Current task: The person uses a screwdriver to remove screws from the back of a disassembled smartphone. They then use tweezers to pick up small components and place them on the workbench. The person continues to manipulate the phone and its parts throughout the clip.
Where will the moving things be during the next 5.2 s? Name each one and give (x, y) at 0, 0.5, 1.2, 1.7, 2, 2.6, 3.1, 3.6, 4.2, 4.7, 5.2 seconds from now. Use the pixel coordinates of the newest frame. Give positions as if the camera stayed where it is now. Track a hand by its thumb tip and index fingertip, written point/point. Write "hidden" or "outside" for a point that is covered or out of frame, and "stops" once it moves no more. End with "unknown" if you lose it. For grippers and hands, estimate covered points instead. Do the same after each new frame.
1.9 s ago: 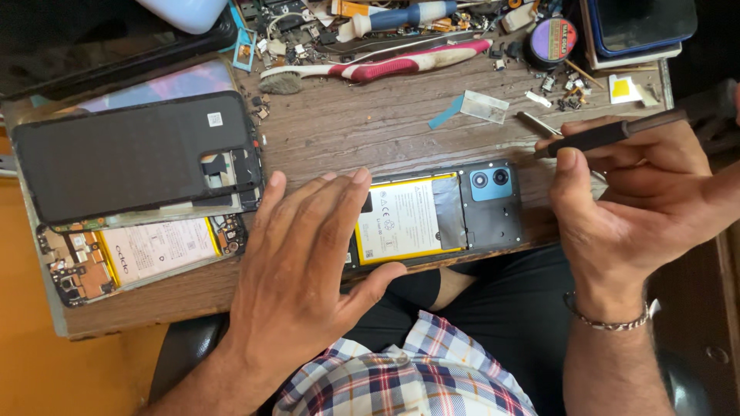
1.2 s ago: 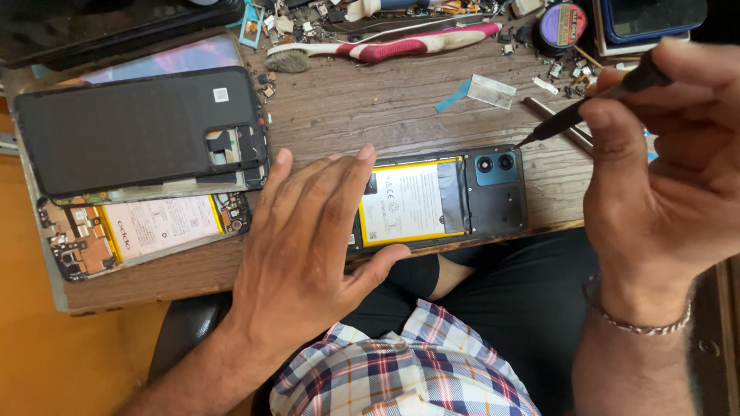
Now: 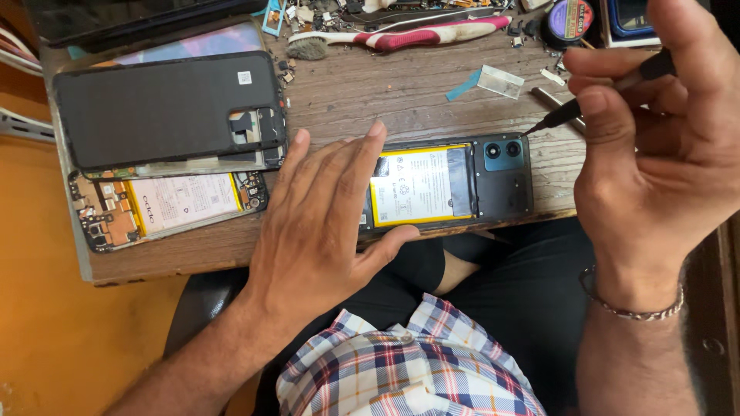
black precision screwdriver: (601, 97) (594, 95) (590, 83) (427, 183) (441, 155) (631, 99) (616, 99) (618, 92) (612, 91) stops
left hand: (415, 241)/(372, 132) (415, 235)/(372, 126) (413, 235)/(373, 126) (415, 241)/(364, 119) (414, 237)/(361, 115) (413, 227)/(368, 113) (411, 228)/(367, 111) stops
right hand: (595, 126)/(656, 54) (603, 102)/(646, 43) (601, 83)/(619, 39) (455, 210)/(413, 165) (484, 174)/(443, 131) (594, 118)/(730, 66) (579, 107)/(679, 59) (611, 74)/(661, 25) (612, 65)/(649, 10) (618, 81)/(652, 17) (601, 80)/outside

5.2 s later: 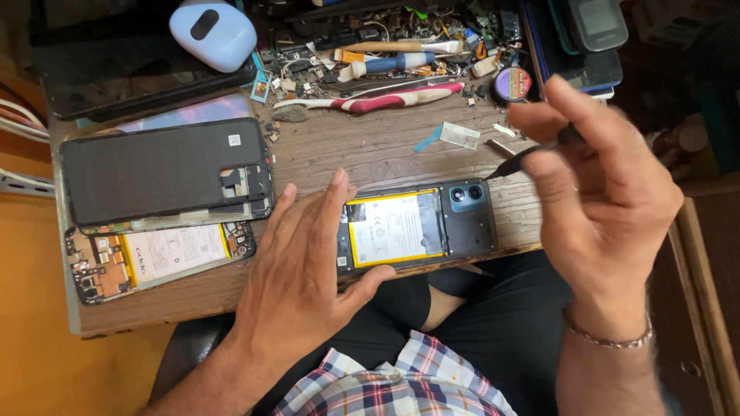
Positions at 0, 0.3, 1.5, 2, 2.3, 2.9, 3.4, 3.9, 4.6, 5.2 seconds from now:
right hand: (528, 145)/(560, 85) (541, 142)/(573, 78) (528, 146)/(597, 96) (529, 150)/(598, 104) (509, 154)/(551, 111) (510, 130)/(533, 97) (509, 131)/(547, 90) (496, 140)/(544, 83) (523, 135)/(544, 76) (537, 145)/(572, 70)

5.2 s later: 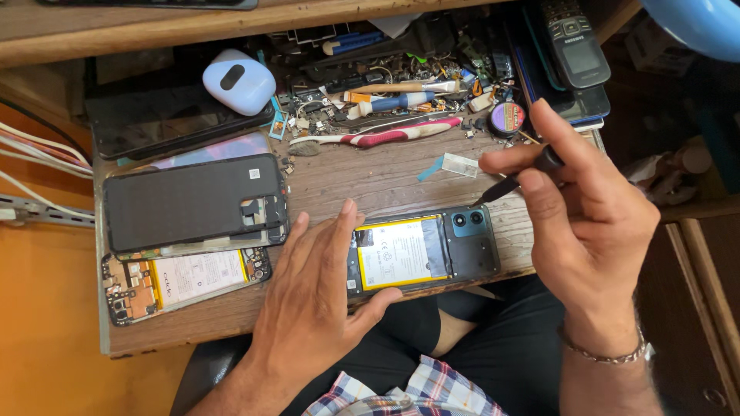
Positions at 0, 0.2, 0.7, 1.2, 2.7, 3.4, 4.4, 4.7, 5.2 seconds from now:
black precision screwdriver: (518, 179) (511, 187) (517, 178) (514, 184) (480, 196) (481, 198) (488, 193) (490, 189) (490, 196)
right hand: (522, 178)/(545, 115) (502, 174)/(528, 115) (523, 173)/(556, 111) (500, 182)/(543, 117) (483, 176)/(485, 149) (478, 194)/(490, 142) (493, 189)/(501, 137) (493, 189)/(514, 126) (482, 189)/(509, 130)

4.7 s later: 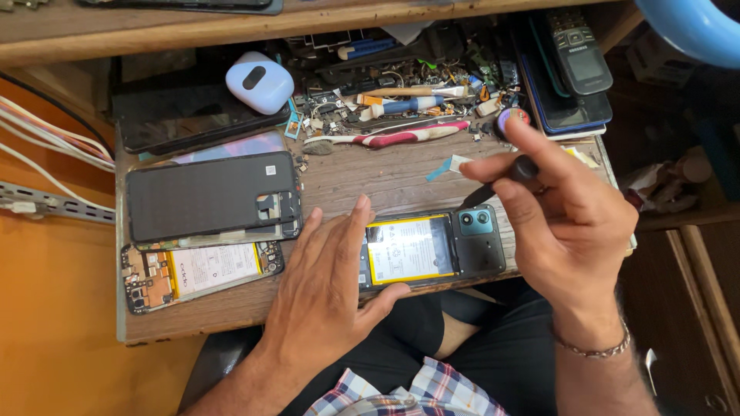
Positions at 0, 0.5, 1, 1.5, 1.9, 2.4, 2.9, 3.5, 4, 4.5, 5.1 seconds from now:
black precision screwdriver: (496, 185) (496, 192) (513, 219) (509, 220) (495, 222) (490, 223) (496, 215) (496, 215) (498, 212) (498, 215) (559, 215)
right hand: (499, 185)/(520, 126) (488, 186)/(514, 129) (518, 212)/(556, 163) (511, 212)/(545, 161) (476, 215)/(502, 169) (490, 215)/(490, 182) (504, 213)/(518, 159) (490, 209)/(514, 161) (507, 210)/(526, 149) (501, 214)/(534, 160) (561, 212)/(624, 179)

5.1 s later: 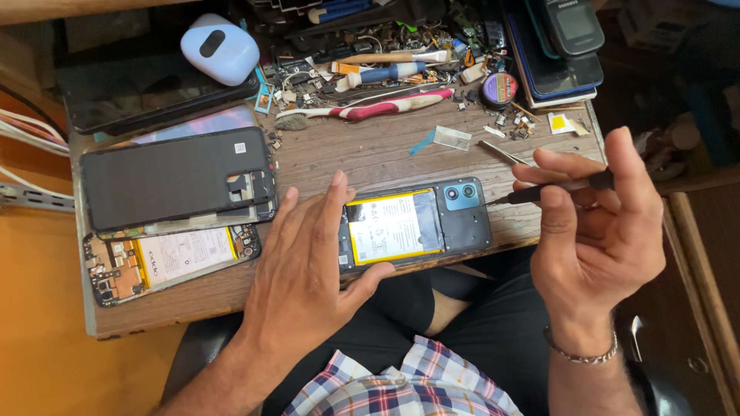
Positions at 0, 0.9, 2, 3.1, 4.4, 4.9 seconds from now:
black precision screwdriver: (552, 190) (541, 182) (533, 189) (535, 190) (541, 188) (554, 189)
right hand: (554, 187)/(622, 148) (528, 168)/(579, 125) (521, 177)/(542, 140) (540, 173)/(555, 135) (541, 178)/(586, 123) (553, 182)/(608, 136)

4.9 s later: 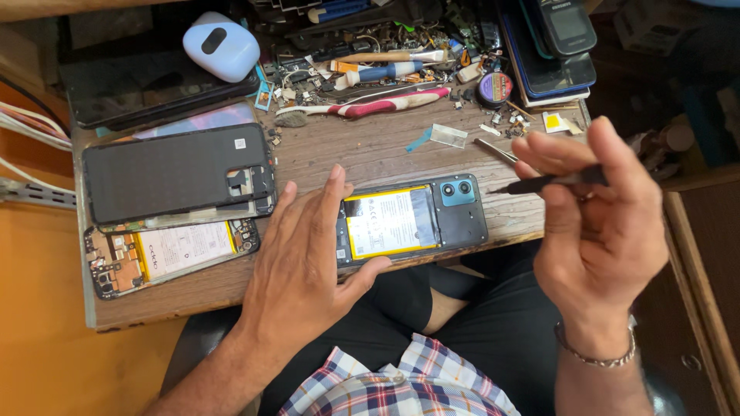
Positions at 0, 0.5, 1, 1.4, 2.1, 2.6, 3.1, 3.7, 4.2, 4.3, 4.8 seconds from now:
black precision screwdriver: (548, 183) (540, 205) (527, 203) (521, 206) (513, 200) (516, 198) (517, 196) (518, 192) (517, 195) (517, 197) (515, 204)
right hand: (548, 176)/(600, 129) (541, 202)/(594, 155) (517, 195)/(563, 142) (508, 192)/(531, 147) (493, 193)/(513, 142) (507, 186)/(534, 147) (508, 178)/(528, 139) (509, 175)/(528, 135) (495, 193)/(524, 141) (508, 192)/(530, 147) (511, 196)/(531, 152)

